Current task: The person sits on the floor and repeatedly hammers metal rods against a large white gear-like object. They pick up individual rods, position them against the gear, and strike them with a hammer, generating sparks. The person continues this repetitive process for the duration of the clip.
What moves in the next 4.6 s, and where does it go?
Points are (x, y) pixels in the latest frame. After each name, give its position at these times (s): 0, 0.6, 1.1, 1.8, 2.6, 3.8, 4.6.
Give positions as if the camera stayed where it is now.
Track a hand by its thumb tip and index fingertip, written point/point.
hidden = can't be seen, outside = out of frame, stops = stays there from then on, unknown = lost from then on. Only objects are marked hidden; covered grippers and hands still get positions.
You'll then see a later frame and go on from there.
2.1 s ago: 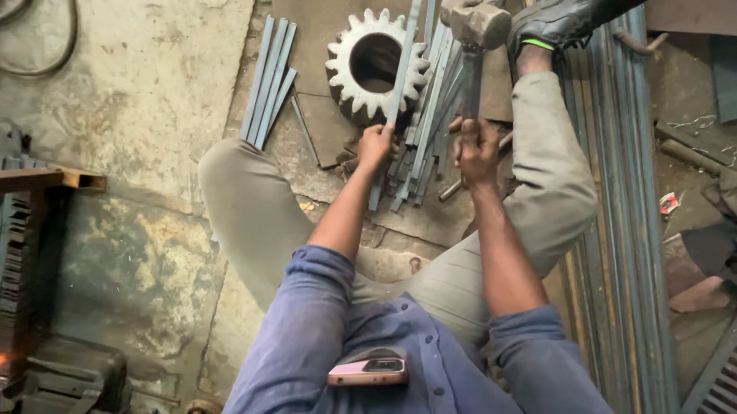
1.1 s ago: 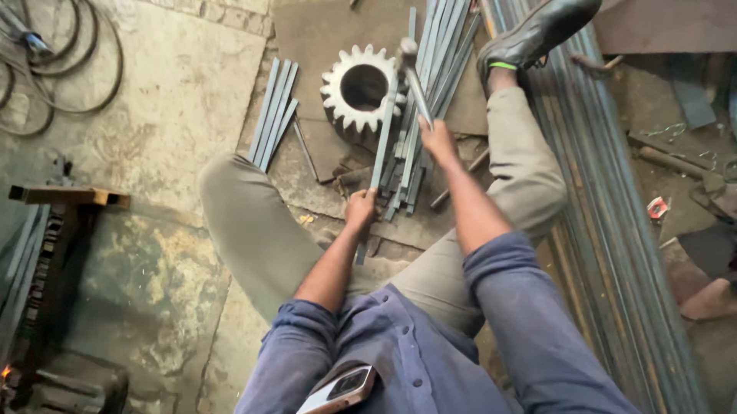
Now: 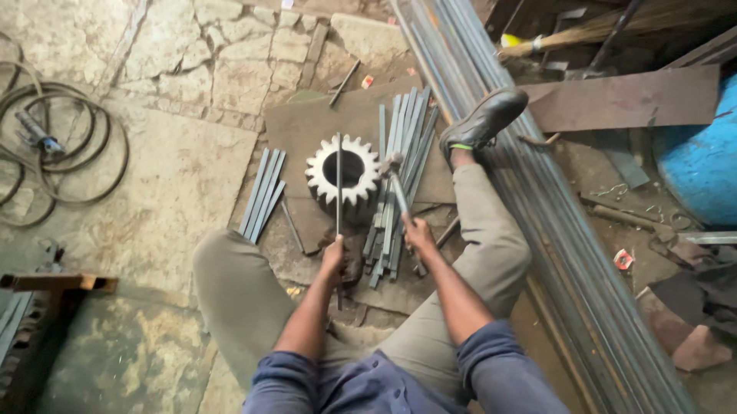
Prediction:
metal-handled hammer: (400, 198) (397, 100) (384, 171) (392, 196) (401, 204) (401, 151) (385, 143)
flat grey metal strip: (340, 216) (343, 210) (344, 207) (350, 130) (358, 135) (362, 191) (360, 218)
left hand: (341, 231)/(349, 248) (345, 242)/(347, 254) (347, 241)/(349, 248) (351, 148)/(372, 147) (347, 131)/(372, 147) (359, 222)/(364, 237) (359, 250)/(358, 262)
right hand: (402, 211)/(404, 228) (393, 130)/(385, 136) (393, 205)/(402, 203) (397, 225)/(407, 228) (398, 231)/(407, 233) (398, 191)/(403, 199) (398, 176)/(401, 192)

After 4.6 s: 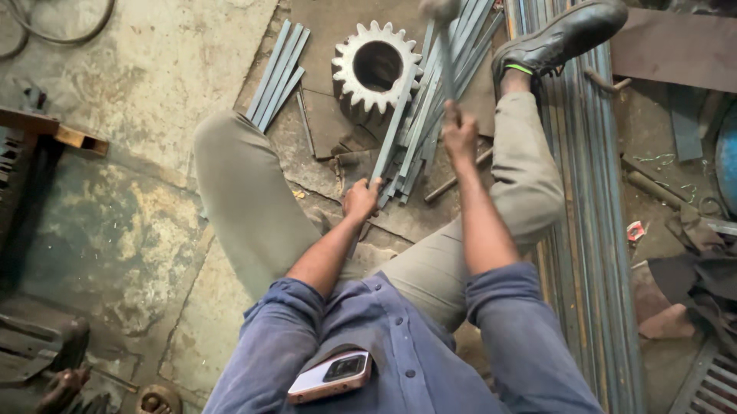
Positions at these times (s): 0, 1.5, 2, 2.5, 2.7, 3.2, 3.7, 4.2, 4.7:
metal-handled hammer: (446, 60) (465, 145) (474, 142) (467, 148) (465, 149) (456, 163) (458, 157) (453, 156) (456, 161)
bunch of flat grey metal strips: (276, 77) (268, 91) (274, 74) (285, 83) (286, 86) (288, 85) (310, 76) (332, 104) (332, 104)
flat grey metal strip: hidden hidden hidden hidden hidden hidden hidden (340, 73) (371, 99)
left hand: (379, 179)/(373, 190) (307, 119)/(269, 101) (280, 118)/(253, 100) (292, 124)/(271, 104) (295, 127)/(275, 109) (293, 117)/(283, 110) (307, 81)/(306, 74) (350, 114)/(346, 125) (372, 121)/(376, 122)
right hand: (448, 105)/(445, 126) (448, 162)/(452, 171) (451, 157)/(458, 165) (446, 164)/(448, 168) (444, 161)/(447, 165) (444, 163)/(440, 166) stops

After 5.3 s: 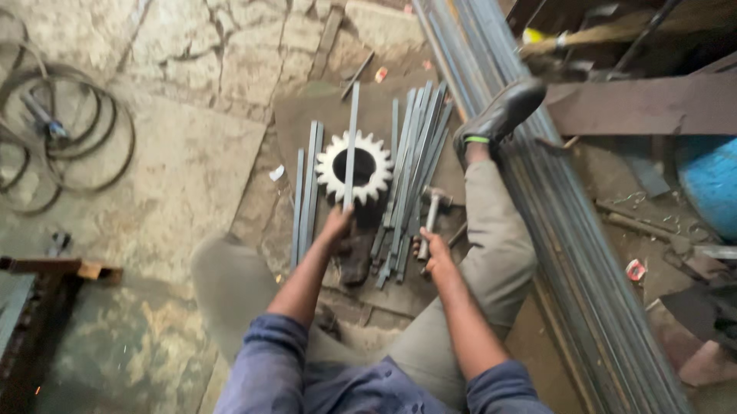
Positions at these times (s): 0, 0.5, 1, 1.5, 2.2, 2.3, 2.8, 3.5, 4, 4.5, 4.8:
metal-handled hammer: (431, 219) (431, 228) (431, 233) (438, 196) (406, 175) (405, 173) (404, 201) (408, 215) (408, 213) (412, 182) (393, 190)
flat grey metal strip: (351, 155) (359, 125) (365, 139) (368, 186) (369, 195) (368, 198) (369, 195) (380, 140) (378, 145) (369, 195) (371, 198)
left hand: (351, 203)/(356, 211) (365, 148)/(379, 149) (360, 150)/(373, 151) (366, 220)/(372, 228) (365, 238)/(369, 249) (364, 245)/(369, 256) (366, 242)/(371, 252) (379, 149)/(396, 154) (369, 148)/(394, 148) (370, 233)/(373, 244) (368, 240)/(373, 248)
right hand: (419, 224)/(417, 229) (423, 238)/(423, 242) (426, 241)/(422, 249) (436, 225)/(428, 239) (414, 205)/(411, 209) (412, 204)/(411, 206) (412, 228)/(417, 231) (408, 235)/(411, 243) (407, 232)/(409, 244) (417, 214)/(414, 226) (404, 213)/(407, 229)

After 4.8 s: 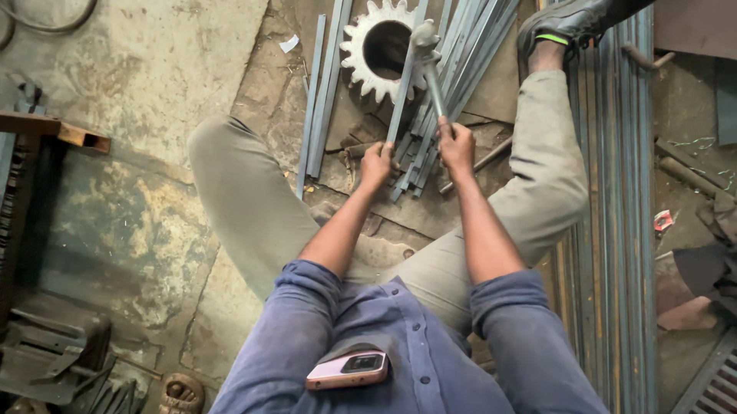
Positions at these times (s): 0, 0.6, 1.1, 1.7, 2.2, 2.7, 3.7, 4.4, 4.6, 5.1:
metal-handled hammer: (434, 86) (609, 90) (518, 59) (458, 87) (445, 106) (443, 105) (444, 83) (437, 41) (464, 29) (444, 50)
flat grey metal strip: (402, 92) (406, 55) (408, 79) (400, 78) (422, 4) (431, 7) (404, 82) (391, 119) stops
left hand: (390, 143)/(394, 152) (399, 105)/(400, 131) (394, 126)/(396, 148) (384, 138)/(385, 161) (416, 30)/(444, 32) (415, 6)/(446, 14) (391, 129)/(393, 147) (378, 172)/(382, 190) (382, 178)/(373, 181) (381, 186)/(376, 170)
right hand: (441, 118)/(439, 138) (533, 137)/(515, 109) (498, 108)/(480, 113) (444, 134)/(456, 138) (439, 145)/(450, 143) (437, 141)/(448, 141) (449, 117)/(447, 134) (438, 70)/(442, 91) (462, 57)/(456, 83) (440, 87)/(442, 99)

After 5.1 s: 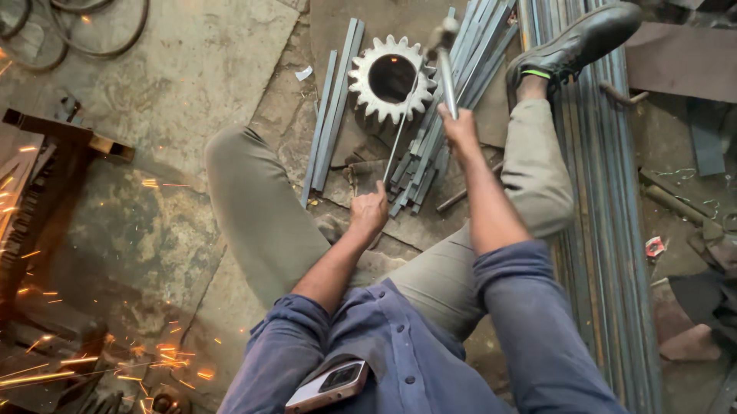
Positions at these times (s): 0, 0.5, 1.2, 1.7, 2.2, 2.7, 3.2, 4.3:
metal-handled hammer: (446, 75) (441, 117) (446, 119) (517, 47) (442, 95) (444, 116) (447, 134) (437, 105)
flat grey metal strip: (398, 138) (400, 129) (421, 65) (399, 134) (394, 141) (424, 58) (450, 36) (408, 108)
left hand: (381, 200)/(377, 183) (386, 172)/(380, 179) (392, 126)/(401, 143) (384, 174)/(374, 188) (380, 178)/(376, 188) (415, 98)/(427, 95) (444, 46)/(465, 60) (395, 142)/(395, 155)
right hand: (441, 108)/(443, 120) (436, 145)/(440, 159) (440, 148)/(444, 162) (499, 95)/(489, 109) (431, 130)/(442, 137) (432, 159)/(446, 154) (435, 160)/(445, 161) (445, 134)/(447, 147)

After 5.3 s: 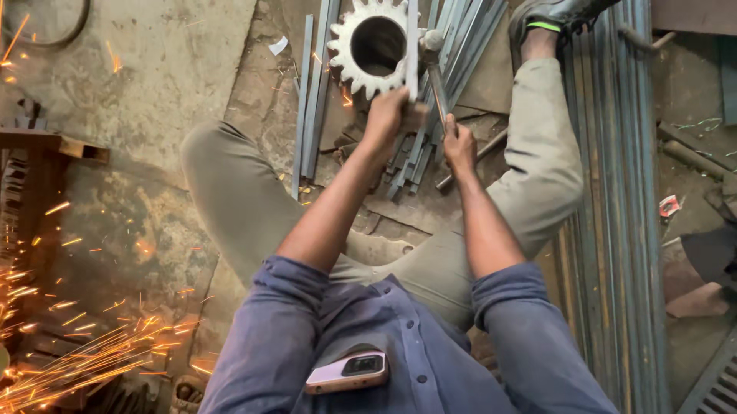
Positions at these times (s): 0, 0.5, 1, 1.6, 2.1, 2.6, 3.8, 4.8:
metal-handled hammer: (438, 90) (442, 99) (448, 92) (433, 78) (431, 81) (493, 36) (471, 119) (473, 125)
flat grey metal strip: (412, 46) (443, 13) (408, 63) (398, 81) (399, 118) (397, 141) hidden hidden
left hand: (405, 89)/(416, 99) (430, 12)/(455, 19) (406, 76)/(413, 81) (387, 118)/(389, 133) (393, 187)/(386, 198) (386, 226)/(379, 226) (364, 126)/(343, 116) (305, 137)/(301, 141)
right hand: (449, 115)/(446, 136) (449, 111)/(444, 134) (462, 111)/(447, 140) (443, 108)/(443, 132) (450, 102)/(447, 130) (488, 77)/(474, 94) (453, 142)/(461, 147) (455, 148)/(461, 154)

